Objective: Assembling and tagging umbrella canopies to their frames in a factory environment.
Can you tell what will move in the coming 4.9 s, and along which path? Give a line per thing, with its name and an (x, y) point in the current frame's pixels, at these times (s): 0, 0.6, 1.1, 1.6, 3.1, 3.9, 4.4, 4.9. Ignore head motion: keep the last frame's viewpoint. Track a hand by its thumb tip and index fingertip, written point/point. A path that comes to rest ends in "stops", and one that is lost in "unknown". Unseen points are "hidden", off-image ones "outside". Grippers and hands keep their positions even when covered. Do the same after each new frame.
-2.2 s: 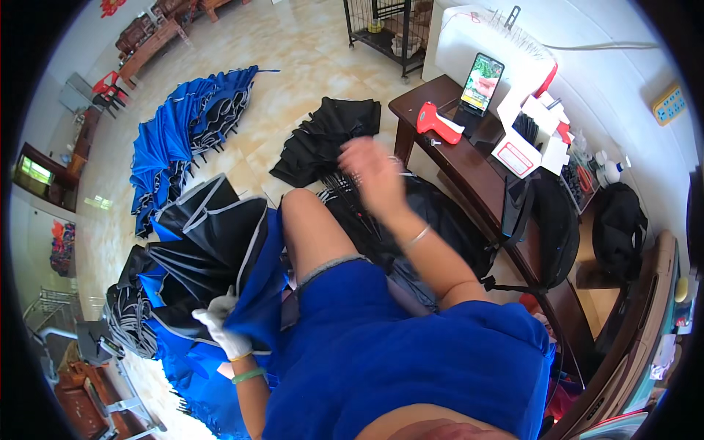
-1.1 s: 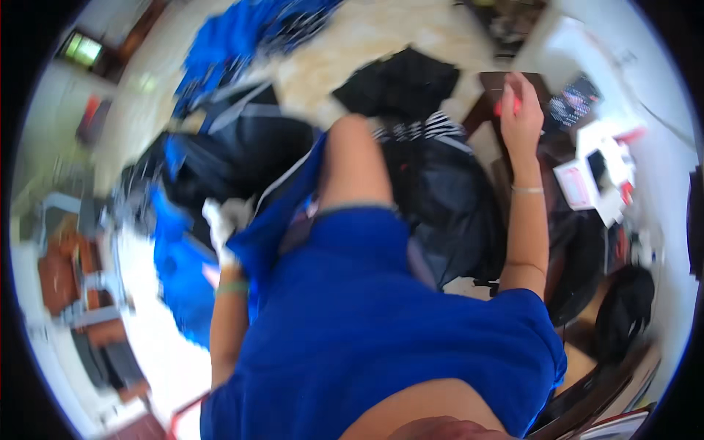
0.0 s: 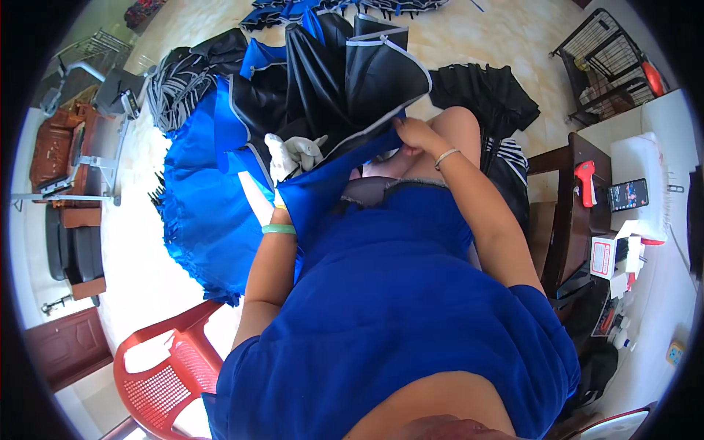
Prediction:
blue and black double-layer umbrella: (321, 110) (325, 102) (315, 103) (314, 88) (305, 94) (332, 96) (325, 102) (315, 106)
left hand: (271, 137)/(311, 154) (269, 141)/(306, 161) (268, 129)/(303, 151) (346, 132)/(334, 105) (380, 127)/(380, 129) (262, 119)/(298, 130) (263, 131)/(295, 145) (263, 143)/(299, 158)
right hand: (395, 120)/(401, 133) (456, 68)/(448, 59) (317, 91)/(305, 88) (344, 125)/(329, 123) (393, 125)/(391, 120) (471, 94)/(466, 94) (435, 62)/(426, 61) (354, 98)/(342, 98)

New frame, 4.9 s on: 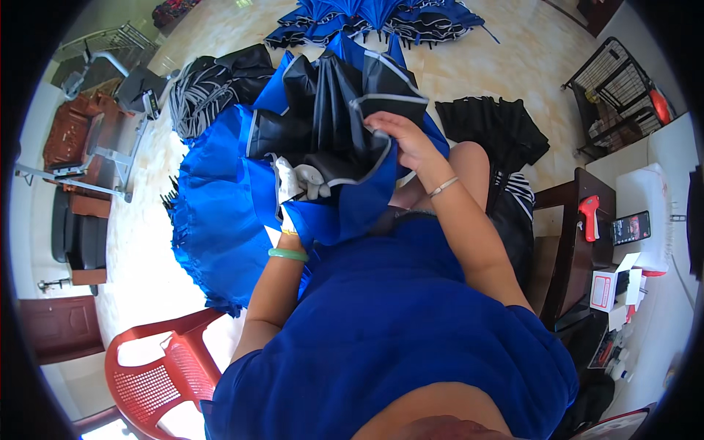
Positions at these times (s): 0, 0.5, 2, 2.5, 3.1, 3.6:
blue and black double-layer umbrella: (332, 134) (329, 138) (358, 129) (357, 130) (356, 130) (345, 126)
left hand: (281, 165)/(314, 182) (292, 162)/(315, 169) (367, 154)/(366, 155) (372, 158)/(372, 154) (372, 162)/(374, 157) (324, 179)/(326, 164)
right hand: (370, 129)/(359, 128) (326, 154)/(315, 149) (390, 166)/(390, 165) (402, 162)/(402, 166) (394, 172)/(397, 168) (407, 151)/(376, 155)

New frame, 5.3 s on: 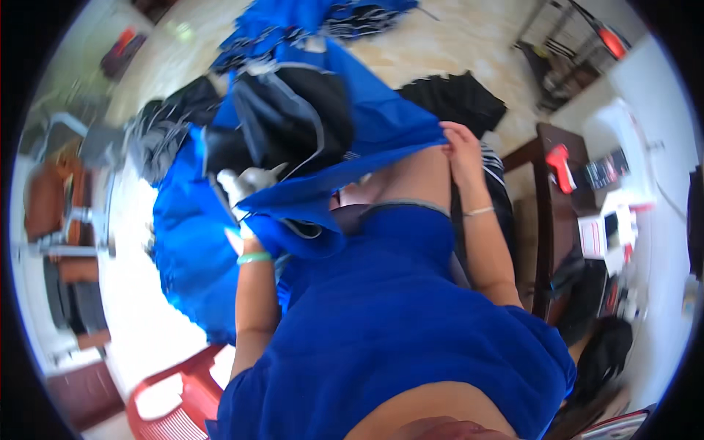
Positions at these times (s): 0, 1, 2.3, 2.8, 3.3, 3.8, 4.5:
blue and black double-layer umbrella: (303, 137) (282, 145) (290, 145) (294, 143) (295, 144) (299, 148) (304, 156)
left hand: (241, 183)/(264, 196) (242, 168)/(241, 154) (275, 154)/(272, 154) (286, 166)/(299, 167) (305, 167)/(306, 160) (316, 167)/(313, 163) (382, 238)/(380, 232)
right hand: (445, 130)/(441, 125) (273, 200)/(266, 205) (295, 172)/(279, 161) (319, 158)/(307, 152) (321, 172)/(316, 167) (331, 164)/(331, 167) (246, 165)/(248, 133)

